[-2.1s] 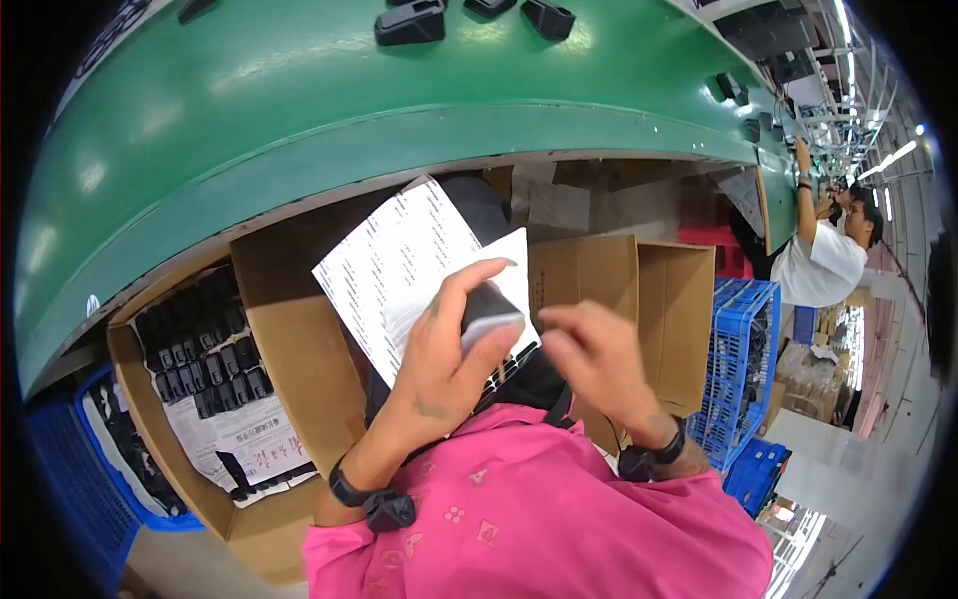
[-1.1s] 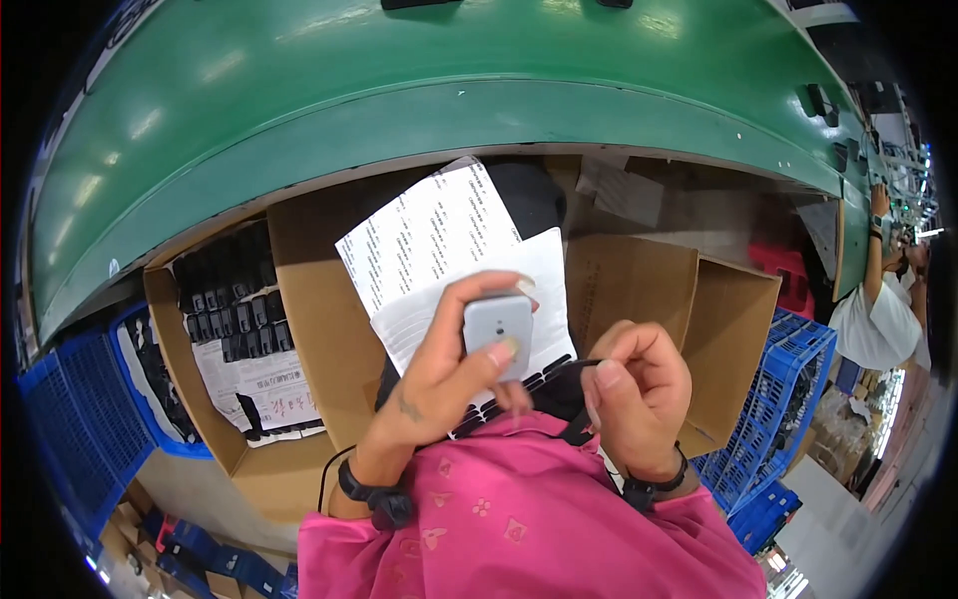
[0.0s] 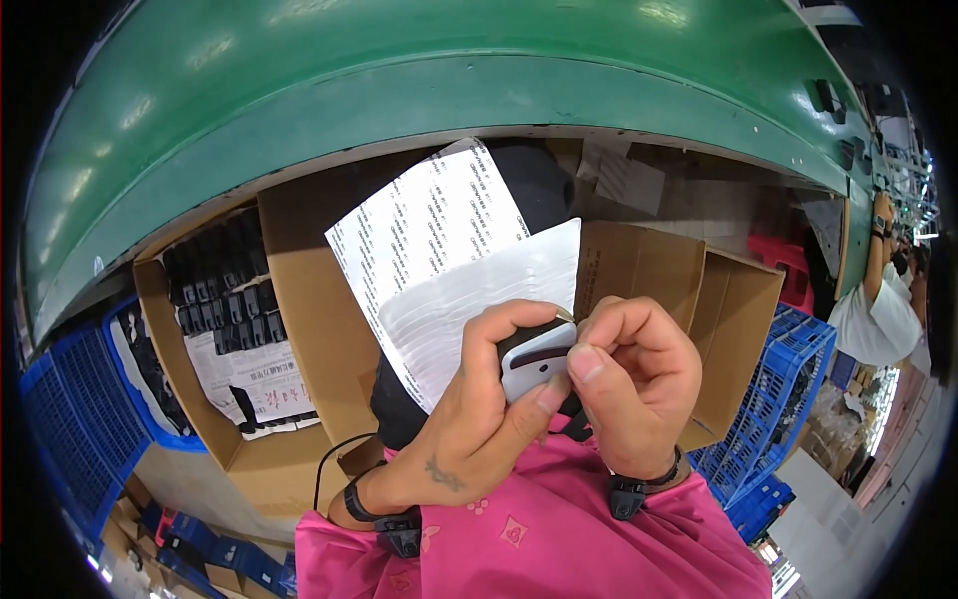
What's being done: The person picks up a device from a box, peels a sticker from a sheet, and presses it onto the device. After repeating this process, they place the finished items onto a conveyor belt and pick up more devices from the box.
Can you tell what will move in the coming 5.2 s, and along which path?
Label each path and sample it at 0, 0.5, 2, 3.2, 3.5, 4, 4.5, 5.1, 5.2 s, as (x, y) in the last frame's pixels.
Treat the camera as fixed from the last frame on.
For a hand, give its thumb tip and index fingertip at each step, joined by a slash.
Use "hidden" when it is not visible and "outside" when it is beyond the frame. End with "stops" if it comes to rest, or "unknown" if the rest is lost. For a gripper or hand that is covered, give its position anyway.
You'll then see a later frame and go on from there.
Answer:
black device with gray base: (536, 361) (532, 360) (535, 358) (526, 364) (531, 359) (537, 301) (539, 270) (554, 341) (545, 349)
black oblong sticker: (539, 356) (537, 355) (537, 354) (523, 343) (523, 341) (487, 302) (505, 305) hidden hidden
left hand: (553, 389)/(541, 311) (551, 383)/(535, 306) (556, 383)/(537, 310) (546, 386)/(528, 306) (541, 383)/(524, 298) (552, 325)/(557, 260) (445, 250)/(547, 206) (551, 380)/(543, 276) (560, 405)/(542, 286)
right hand: (588, 353)/(590, 338) (584, 355)/(592, 347) (582, 347)/(583, 338) (568, 336)/(587, 312) (557, 386)/(552, 352) (561, 382)/(567, 354) (488, 418)/(487, 404) (624, 411)/(636, 387) (628, 403)/(642, 380)

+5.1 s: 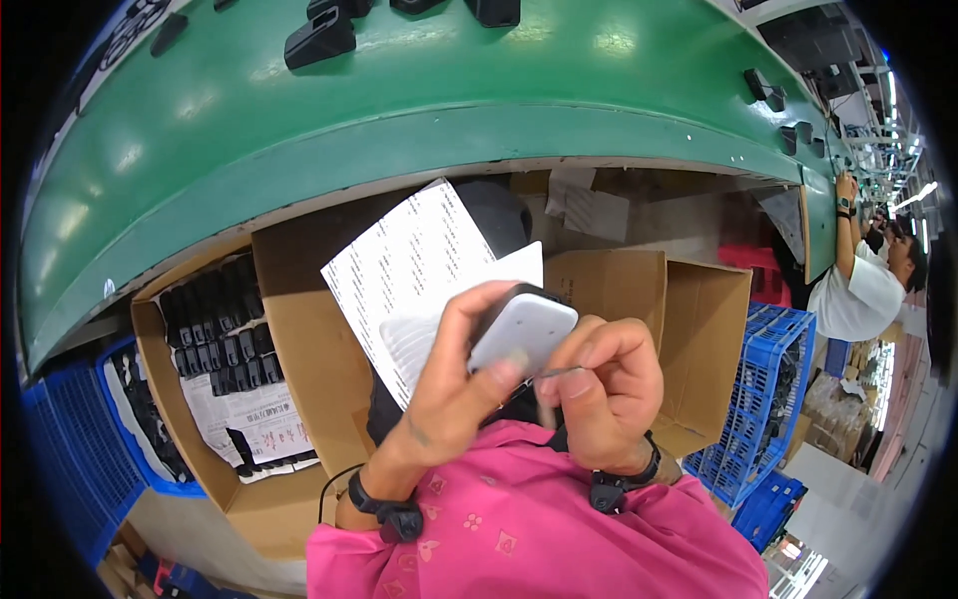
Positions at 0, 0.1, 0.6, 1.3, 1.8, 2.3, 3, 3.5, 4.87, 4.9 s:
black device with gray base: (521, 332) (515, 342) (497, 385) (515, 379) (516, 361) (516, 361) (513, 356) stops
black oblong sticker: (560, 373) (562, 360) (540, 303) (552, 284) (532, 357) (521, 358) (520, 350) (521, 352) (511, 353) (512, 353)
left hand: (521, 363)/(508, 283) (533, 387)/(508, 292) (520, 421)/(517, 309) (536, 403)/(527, 295) (537, 382)/(513, 303) (531, 378)/(517, 309) (528, 369)/(514, 307) (530, 367)/(513, 306) (503, 379)/(509, 308) (502, 379)/(510, 309)
right hand: (585, 376)/(594, 359) (585, 366)/(597, 349) (562, 312)/(571, 302) (585, 289)/(588, 292) (563, 358)/(566, 346) (552, 359)/(556, 348) (551, 356)/(556, 346) (555, 354)/(557, 347) (539, 355)/(547, 344) (537, 354)/(546, 344)

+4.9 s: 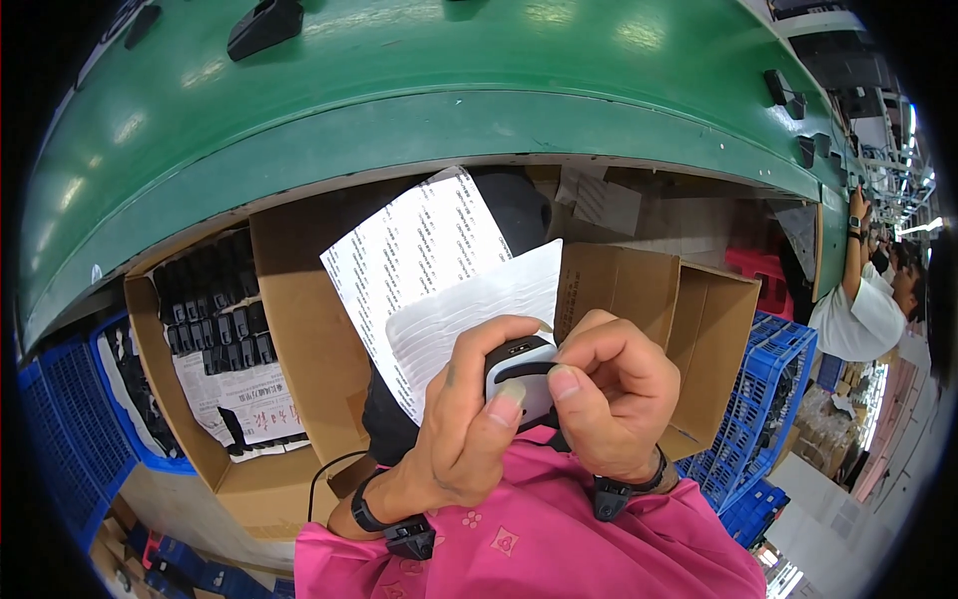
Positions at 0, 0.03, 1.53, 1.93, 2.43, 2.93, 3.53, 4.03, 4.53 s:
black device with gray base: (521, 377) (521, 377) (493, 369) (482, 381) (410, 382) (227, 384) (209, 356) hidden hidden
black oblong sticker: hidden hidden hidden hidden (419, 430) (233, 398) hidden hidden hidden
black oblong sticker: (525, 370) (526, 369) (493, 357) (479, 347) (405, 345) (213, 380) hidden hidden hidden
black device with gray base: (265, 30) (265, 30) (265, 30) (265, 30) (265, 30) (265, 30) (265, 30) (265, 30) outside
black device with gray base: hidden hidden hidden hidden hidden (231, 11) (231, 11) (231, 11) outside
left hand: (515, 398)/(526, 319) (515, 398)/(526, 320) (497, 389)/(487, 315) (455, 374)/(492, 318) (363, 359)/(430, 302) (211, 388)/(218, 377) (218, 359)/(205, 353) (183, 358)/(180, 355) (155, 29)/(124, 39)
right hand: (555, 374)/(565, 362) (554, 373)/(563, 362) (544, 343)/(555, 346) (554, 321)/(527, 344) (473, 324)/(484, 350) (672, 231)/(670, 248) (664, 290)/(665, 303) (446, 94)/(459, 56) (270, 21)/outside

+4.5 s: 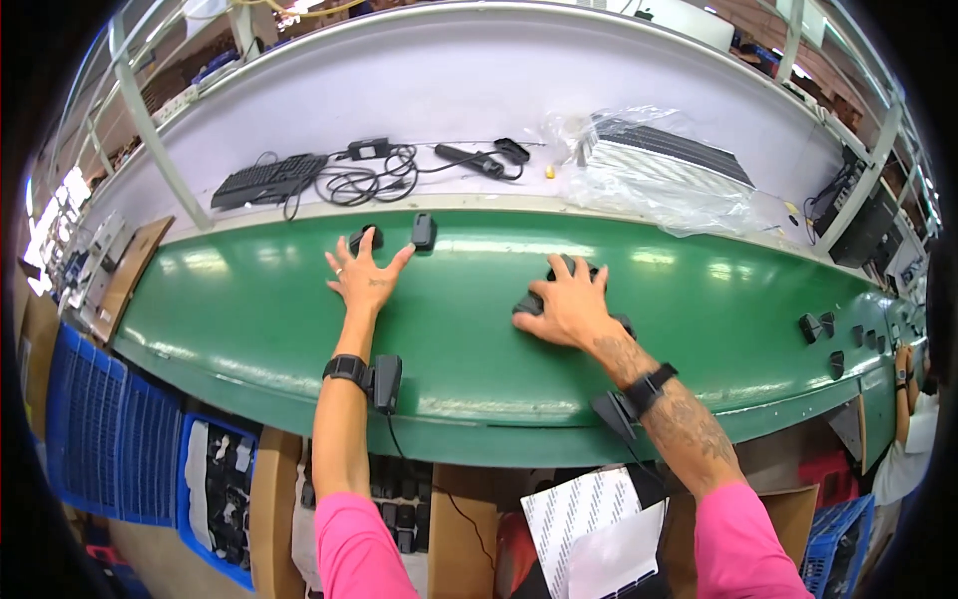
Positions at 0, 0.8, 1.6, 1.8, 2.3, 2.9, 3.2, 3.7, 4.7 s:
black device with gray base: (365, 240) hidden (628, 554) (528, 563) (571, 579) (621, 593) (615, 537) (569, 569) outside
mostly empty white sticker sheet: (615, 554) (615, 554) (622, 557) (632, 572) (708, 574) (648, 511) (657, 511) (645, 515) (709, 578)
black device with gray base: (424, 231) (691, 323) (738, 333) stops
black device with gray base: (528, 307) (781, 333) (769, 324) stops
black device with gray base: (623, 326) (800, 328) stops
black device with gray base: (650, 313) (780, 309) (763, 306) (759, 306) (749, 304) stops
black device with gray base: (560, 268) (772, 311) stops
black device with gray base: (591, 276) (781, 295) stops
left hand: (414, 253)/(374, 230) (647, 290)/(623, 266) (650, 556)/(628, 519) (552, 580)/(534, 524) outside/(591, 568) (628, 596)/(617, 559) (627, 536)/(612, 510) (572, 570)/(565, 532) outside/(646, 585)
right hand: (526, 323)/(542, 292) (720, 309)/(741, 271) (653, 571)/(657, 566) (682, 571)/(690, 564) (769, 562)/(770, 542) (693, 516)/(703, 497) (686, 561)/(714, 529) (690, 556)/(689, 543) (740, 572)/(759, 563)

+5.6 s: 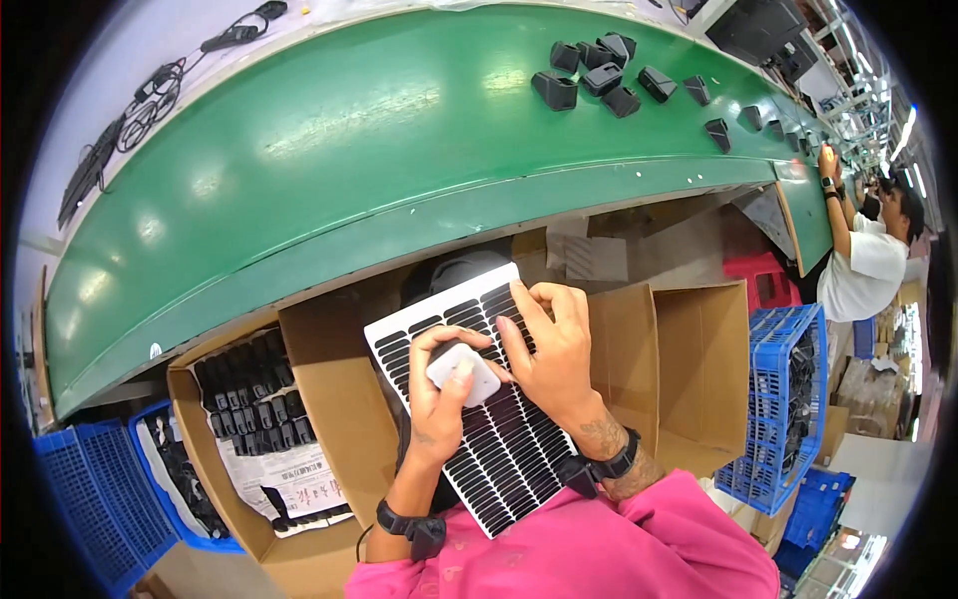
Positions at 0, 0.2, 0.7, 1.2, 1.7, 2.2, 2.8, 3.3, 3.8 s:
black device with gray base: (463, 374) (461, 366) (469, 361) (486, 379) (502, 402) (505, 399) (503, 399) (500, 392) (474, 388)
full black sticker sheet with printed backing: (479, 404) (474, 398) (472, 389) (452, 346) stops
black oblong sticker: hidden hidden hidden (529, 354) (505, 396) (503, 389) (501, 390) (501, 390) (470, 369)
left hand: (467, 366)/(457, 330) (470, 361)/(461, 324) (481, 360)/(471, 319) (508, 390)/(489, 337) (522, 416)/(512, 353) (520, 413)/(512, 356) (522, 413)/(513, 356) (523, 409)/(504, 351) (486, 388)/(481, 346)
right hand: (510, 322)/(522, 286) (508, 317)/(520, 283) (517, 310)/(524, 286) (554, 344)/(555, 342) (533, 381)/(538, 377) (528, 382)/(535, 373) (526, 387)/(532, 375) (519, 384)/(530, 369) (530, 375)/(543, 378)

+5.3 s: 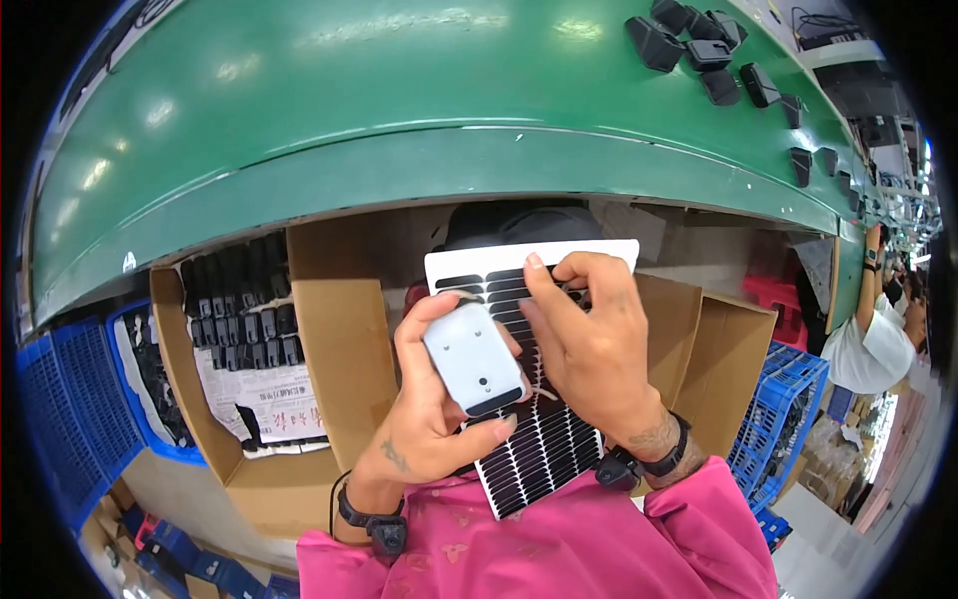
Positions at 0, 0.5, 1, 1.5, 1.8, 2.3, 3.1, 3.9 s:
black device with gray base: (473, 359) (482, 359) (507, 424) (514, 420) (532, 425) (551, 403) (571, 402) (564, 398)
black oblong sticker: hidden (535, 286) (581, 358) (562, 336) (560, 323) (586, 388) (579, 398) (572, 392)
left hand: (511, 426)/(446, 286) (514, 416)/(458, 289) (529, 442)/(544, 363) (537, 447)/(547, 342) (550, 449)/(561, 354) (574, 432)/(556, 345) (589, 430)/(572, 345) (586, 425)/(563, 343)
right hand: (544, 303)/(535, 267) (568, 299)/(575, 292) (596, 355)/(599, 344) (586, 349)/(588, 328) (596, 335)/(603, 333) (619, 406)/(626, 387) (608, 400)/(615, 391) (595, 392)/(609, 384)

